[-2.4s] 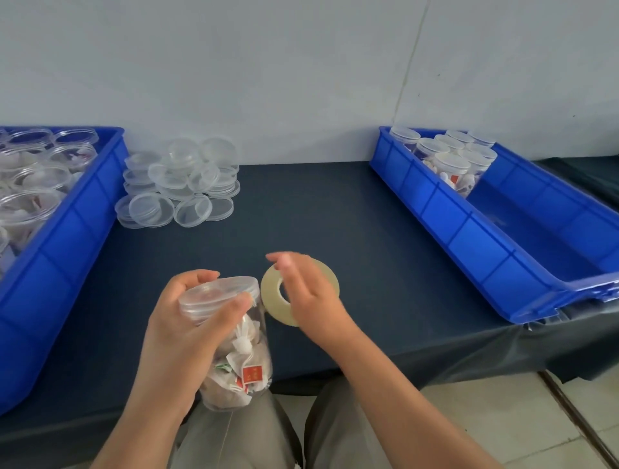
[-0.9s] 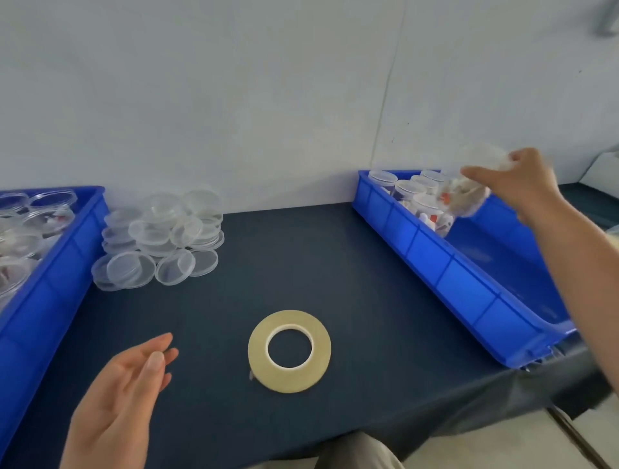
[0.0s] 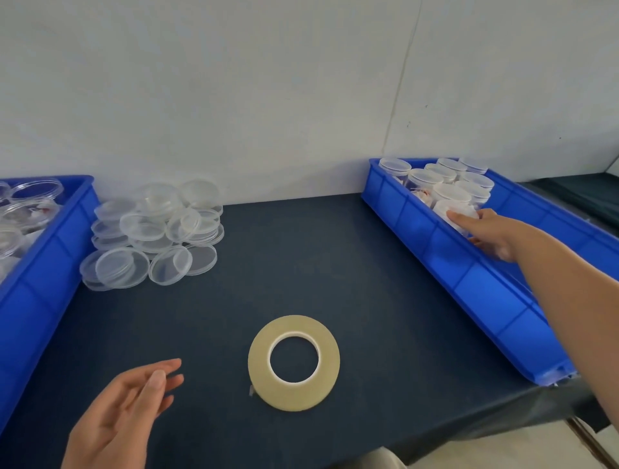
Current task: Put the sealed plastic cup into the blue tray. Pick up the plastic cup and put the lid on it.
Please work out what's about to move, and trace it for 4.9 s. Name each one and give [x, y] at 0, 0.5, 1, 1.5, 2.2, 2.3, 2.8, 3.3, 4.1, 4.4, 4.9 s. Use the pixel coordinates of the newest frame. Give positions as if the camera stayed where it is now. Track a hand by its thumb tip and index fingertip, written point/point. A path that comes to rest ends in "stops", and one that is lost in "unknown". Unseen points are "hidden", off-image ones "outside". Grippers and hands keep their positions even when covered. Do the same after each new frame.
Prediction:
clear plastic cup of tea bags: hidden outside outside outside outside [102, 395] [192, 392] [194, 388] [213, 381] [214, 379] [223, 381]
round translucent plastic lid: [170, 266] [170, 266] [170, 266] [170, 266] [170, 266] [170, 266] [171, 267] [159, 256] [217, 347] [214, 351] [216, 363]
left hand: [157, 383]/[176, 383] [153, 403]/[166, 409] outside outside outside [117, 399]/[121, 405] [158, 274]/[160, 259] [126, 268]/[123, 238] [254, 373]/[215, 332] [251, 366]/[205, 355] [266, 392]/[242, 362]
right hand: [444, 210]/[470, 212] [345, 253]/[340, 253] [256, 404]/[277, 381] [260, 396]/[276, 387] [178, 447]/[220, 348] outside/[202, 339] [170, 442]/[208, 353] [167, 435]/[211, 346] [173, 426]/[189, 375] [183, 418]/[194, 382] [184, 408]/[203, 366]

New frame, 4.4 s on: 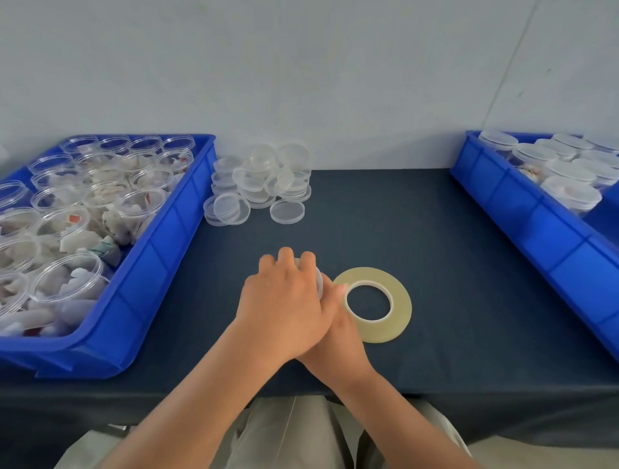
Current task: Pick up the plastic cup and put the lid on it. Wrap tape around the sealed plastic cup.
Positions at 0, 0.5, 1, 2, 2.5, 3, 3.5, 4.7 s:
clear plastic cup of tea bags: [309, 292] [314, 298] [302, 299] [301, 297] [302, 301] [293, 320] [290, 295] [290, 295]
roll of yellowish tape: [370, 305] [370, 305] [370, 305] [370, 305] [370, 305] [370, 304] [367, 301] [391, 320]
round translucent plastic lid: [305, 278] [307, 286] [298, 286] [293, 291] [298, 290] [293, 296] [289, 279] [289, 279]
left hand: [342, 285]/[302, 275] [352, 307]/[330, 286] [322, 310]/[327, 257] [332, 289]/[300, 260] [319, 296]/[321, 278] [324, 308]/[324, 283] [334, 315]/[324, 266] [343, 302]/[349, 306]
right hand: [284, 315]/[292, 293] [282, 312]/[298, 285] [273, 325]/[298, 280] [283, 315]/[288, 295] [275, 323]/[299, 287] [334, 341]/[356, 282] [361, 326]/[369, 324] [349, 368]/[372, 354]

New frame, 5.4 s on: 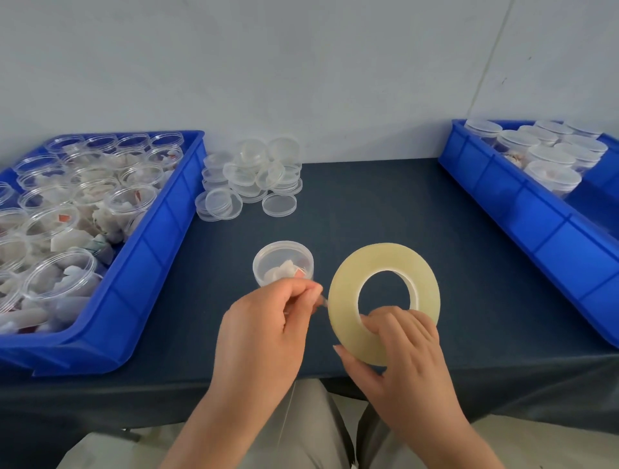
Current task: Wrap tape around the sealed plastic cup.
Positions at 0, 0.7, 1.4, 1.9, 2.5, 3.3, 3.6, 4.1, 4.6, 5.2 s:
clear plastic cup of tea bags: [284, 271] [284, 271] [284, 271] [285, 297] [281, 304] [278, 317] [272, 325] [281, 340] [296, 338] [290, 332]
roll of yellowish tape: [384, 304] [356, 316] [353, 286] [346, 285] [330, 283] [341, 286] [346, 287] [341, 296] [341, 299] [342, 303]
round translucent plastic lid: [283, 263] [283, 263] [283, 263] [284, 261] [284, 267] [283, 275] [279, 277] [290, 287] [303, 286] [295, 287]
left hand: [316, 287]/[324, 298] [338, 317]/[339, 319] [293, 279]/[302, 270] [299, 278]/[269, 244] [302, 279]/[277, 247] [289, 281]/[280, 256] [271, 278]/[279, 268] [271, 285]/[301, 285] [278, 278]/[303, 281] [321, 293]/[286, 260]
right hand: [339, 349]/[364, 335] [350, 333]/[344, 301] [338, 296]/[331, 308] [329, 291]/[334, 312] [316, 279]/[322, 301] [321, 282]/[309, 294] [338, 287]/[321, 282] [331, 292]/[319, 286] [331, 294]/[322, 286] [317, 295]/[318, 290]

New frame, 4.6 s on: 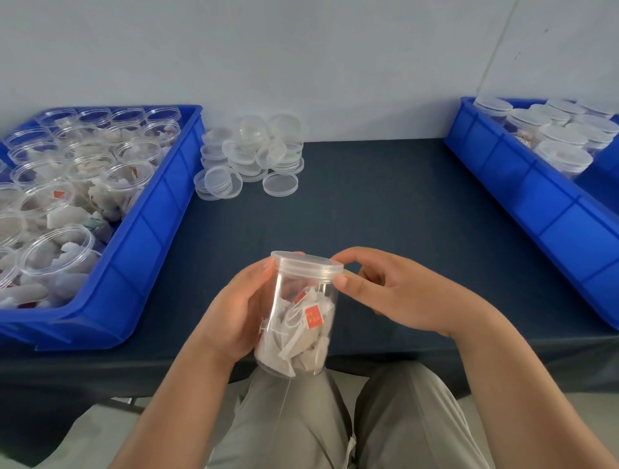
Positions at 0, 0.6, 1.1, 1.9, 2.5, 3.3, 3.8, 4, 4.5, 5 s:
clear plastic cup of tea bags: [299, 315] [294, 308] [290, 314] [299, 313] [290, 303] [302, 317] [306, 304] [306, 304] [276, 315] [274, 317]
roll of yellowish tape: [346, 277] [346, 281] [348, 277] [349, 277] [349, 278] [355, 281] [358, 283] [359, 281] [343, 287] [351, 267]
round translucent plastic lid: [307, 264] [299, 263] [297, 266] [313, 265] [298, 258] [314, 263] [311, 266] [309, 264] [280, 263] [280, 266]
left hand: [281, 256]/[306, 260] [325, 270]/[289, 238] [299, 249]/[305, 263] [288, 239]/[294, 253] [303, 253]/[289, 247] [285, 238]/[324, 260] [340, 285]/[301, 233] [339, 287]/[300, 235] [270, 252]/[282, 242] [267, 254]/[285, 255]
right hand: [335, 272]/[325, 265] [321, 272]/[321, 269] [349, 270]/[338, 264] [337, 271]/[322, 266] [338, 282]/[327, 252] [340, 271]/[316, 254] [330, 284]/[325, 270] [328, 286]/[324, 259] [348, 284]/[327, 255] [349, 273]/[329, 254]

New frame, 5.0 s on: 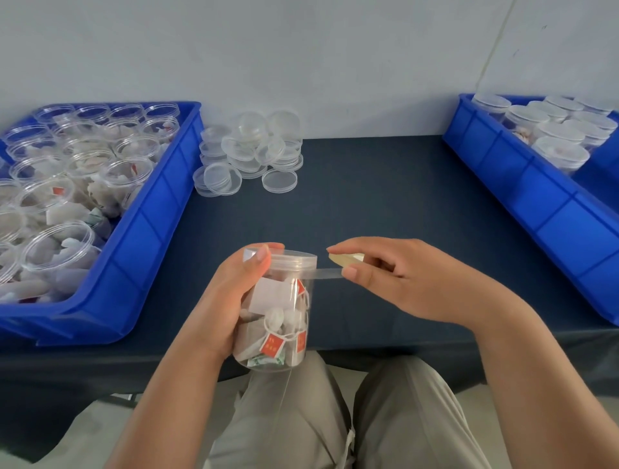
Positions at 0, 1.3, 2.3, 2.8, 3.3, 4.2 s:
clear plastic cup of tea bags: [275, 310] [289, 297] [295, 277] [274, 267] [275, 303] [296, 295]
roll of yellowish tape: [350, 261] [346, 272] [377, 278] [358, 260] [389, 251] [381, 262]
round translucent plastic lid: [280, 260] [292, 259] [295, 267] [275, 258] [269, 269] [289, 251]
left hand: [267, 249]/[285, 250] [317, 273]/[287, 218] [326, 281]/[294, 253] [306, 274]/[271, 251] [303, 281]/[269, 253] [291, 244]/[285, 235]
right hand: [348, 267]/[329, 249] [324, 279]/[333, 260] [333, 272]/[319, 278] [313, 252]/[306, 260] [359, 261]/[352, 256] [308, 257]/[303, 227]

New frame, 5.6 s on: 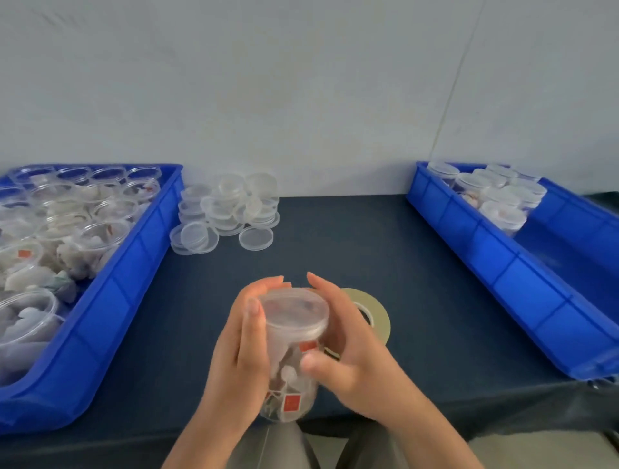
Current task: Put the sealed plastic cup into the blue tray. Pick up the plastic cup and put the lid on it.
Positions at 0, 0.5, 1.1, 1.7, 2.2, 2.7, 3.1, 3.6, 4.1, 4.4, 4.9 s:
clear plastic cup of tea bags: [290, 353] [438, 201] [533, 239] [517, 226] [501, 219] [498, 218] hidden hidden hidden hidden hidden
round translucent plastic lid: [291, 309] [469, 175] [535, 223] [519, 218] [502, 212] [499, 212] hidden hidden hidden hidden hidden
clear plastic cup of tea bags: [21, 334] [21, 334] [21, 334] [21, 334] [21, 334] [21, 334] [21, 334] [25, 322] [58, 243] [252, 315] [281, 313]
left hand: [249, 296]/[281, 278] [239, 310]/[267, 303] [250, 327]/[267, 325] [264, 329]/[277, 333] [242, 331]/[258, 335] [256, 341]/[273, 360] [189, 337]/[198, 343] [45, 323]/[58, 323] [83, 254]/[77, 248] [261, 328]/[261, 322] [294, 332]/[298, 305]
right hand: [287, 350]/[306, 277] [425, 194]/[467, 149] [515, 245]/[539, 222] [507, 213]/[538, 220] [531, 203]/[528, 219] [378, 270]/[380, 287] [263, 367]/[290, 386] [262, 365]/[290, 384] [260, 365]/[286, 383] [248, 376]/[277, 307] [265, 349]/[285, 304]

